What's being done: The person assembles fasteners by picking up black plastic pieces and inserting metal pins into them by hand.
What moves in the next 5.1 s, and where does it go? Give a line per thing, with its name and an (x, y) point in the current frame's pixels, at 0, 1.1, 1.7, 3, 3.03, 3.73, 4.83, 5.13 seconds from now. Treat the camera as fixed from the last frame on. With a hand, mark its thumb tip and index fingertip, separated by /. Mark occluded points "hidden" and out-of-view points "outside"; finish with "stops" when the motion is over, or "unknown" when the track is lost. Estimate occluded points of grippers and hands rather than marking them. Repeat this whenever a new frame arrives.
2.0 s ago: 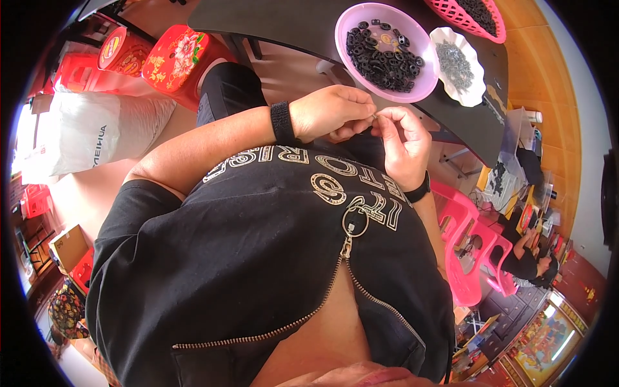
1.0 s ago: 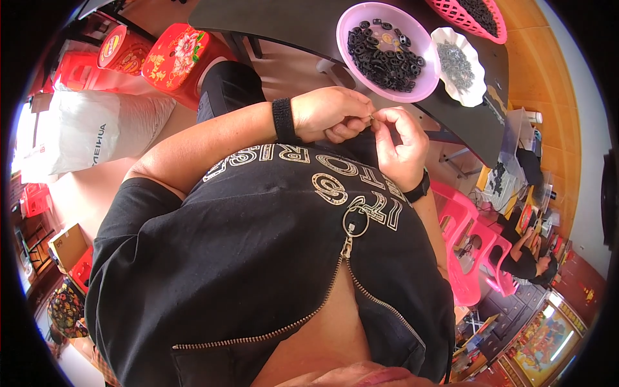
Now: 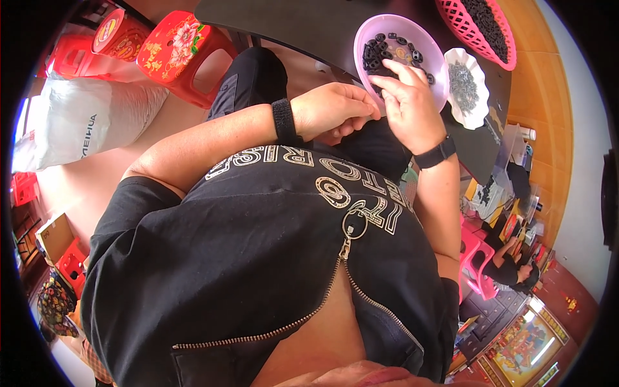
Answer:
left hand: (370, 108)/(375, 118) (364, 110)/(373, 117) (371, 110)/(375, 120) (382, 121)/(386, 122) (382, 122)/(386, 124) (386, 125)/(386, 127) (388, 127)/(390, 122) (386, 130)/(386, 127)
right hand: (394, 90)/(382, 76) (388, 85)/(382, 79) (384, 92)/(378, 87) (394, 112)/(394, 109) (392, 114)/(393, 111) (410, 133)/(413, 131) (392, 137)/(391, 131) (400, 133)/(398, 128)

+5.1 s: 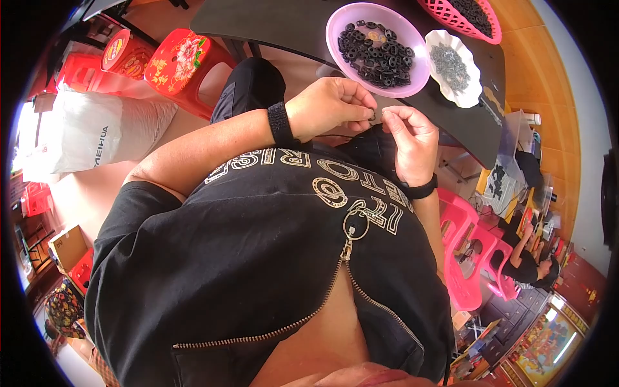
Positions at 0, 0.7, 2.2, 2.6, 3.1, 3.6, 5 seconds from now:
black oval plastic housing: hidden hidden hidden (408, 65) (396, 101) (395, 114) (391, 110)
left hand: (371, 112)/(373, 110) (366, 118)/(371, 113) (355, 106)/(366, 105) (358, 105)/(368, 105) (367, 103)/(373, 102) (376, 113)/(381, 113) (377, 117)/(379, 116)
right hand: (387, 114)/(385, 109) (377, 115)/(376, 118) (397, 69)/(398, 57) (407, 66)/(409, 54) (397, 105)/(400, 99) (401, 115)/(399, 108) (396, 111)/(397, 103)

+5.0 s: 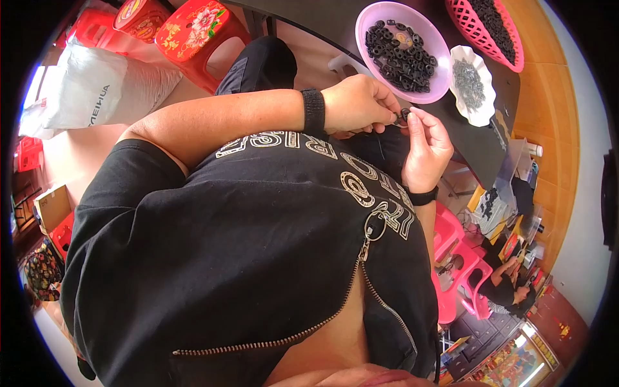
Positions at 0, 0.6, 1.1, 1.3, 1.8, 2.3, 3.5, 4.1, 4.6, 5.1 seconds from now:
left hand: (391, 118)/(392, 117) (391, 113)/(393, 108) (391, 108)/(396, 106) (392, 108)/(398, 105) (391, 108)/(396, 105) (395, 108)/(392, 114) (397, 109)/(391, 117) (395, 111)/(391, 119) (393, 105)/(389, 114) (378, 91)/(381, 101)
right hand: (411, 115)/(412, 108) (400, 116)/(403, 102) (393, 119)/(405, 100) (393, 117)/(406, 100) (390, 118)/(405, 102) (391, 119)/(405, 102) (393, 117)/(404, 105) (393, 118)/(404, 106) (391, 117)/(403, 101) (484, 62)/(491, 54)

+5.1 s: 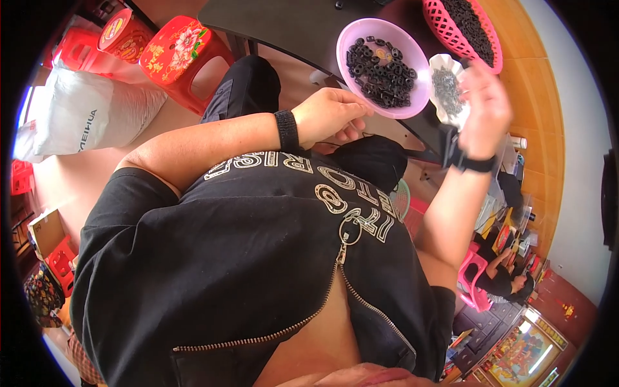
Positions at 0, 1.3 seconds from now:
right hand: (465, 75)/(471, 65) (394, 89)/(397, 89)

